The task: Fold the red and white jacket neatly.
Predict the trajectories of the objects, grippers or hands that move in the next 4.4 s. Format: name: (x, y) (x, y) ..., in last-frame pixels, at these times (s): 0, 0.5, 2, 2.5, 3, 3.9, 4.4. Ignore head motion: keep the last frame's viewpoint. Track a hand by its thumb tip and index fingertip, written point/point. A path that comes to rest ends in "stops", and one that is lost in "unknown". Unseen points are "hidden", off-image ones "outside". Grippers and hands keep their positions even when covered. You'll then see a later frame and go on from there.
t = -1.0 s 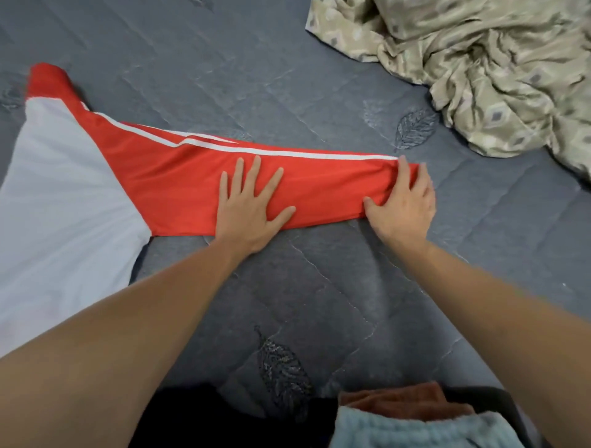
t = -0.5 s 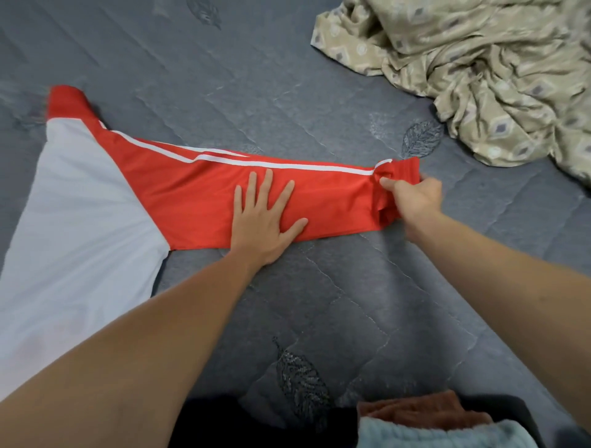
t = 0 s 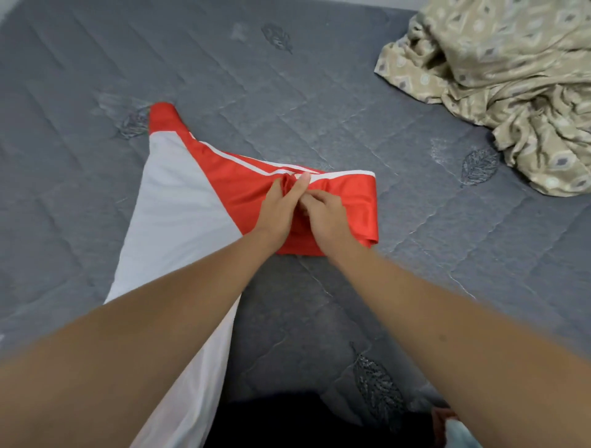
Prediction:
red and white jacket: (226, 231) (218, 233) (205, 265) (179, 279) (155, 303) (158, 296) (170, 252)
left hand: (310, 174)/(308, 183) (299, 250)/(298, 208) (163, 243)/(164, 209) (76, 398)/(110, 371) outside outside (85, 305)/(85, 321)
right hand: (297, 195)/(292, 201) (331, 220)/(351, 187) (203, 237)/(209, 203) (188, 396)/(183, 354) outside outside (180, 319)/(191, 298)

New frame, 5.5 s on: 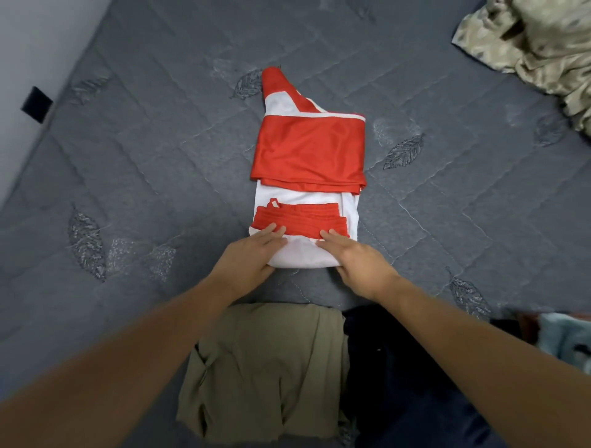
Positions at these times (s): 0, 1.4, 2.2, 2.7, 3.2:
red and white jacket: (307, 185) (305, 206) (304, 207) (259, 274) (253, 399)
left hand: (270, 262)/(285, 238) (292, 208)/(291, 179) (284, 191)/(275, 191) (230, 250)/(227, 238) (230, 383)/(204, 329)
right hand: (341, 261)/(317, 238) (310, 202)/(313, 176) (322, 209)/(353, 208) (290, 274)/(328, 253) (287, 408)/(293, 355)

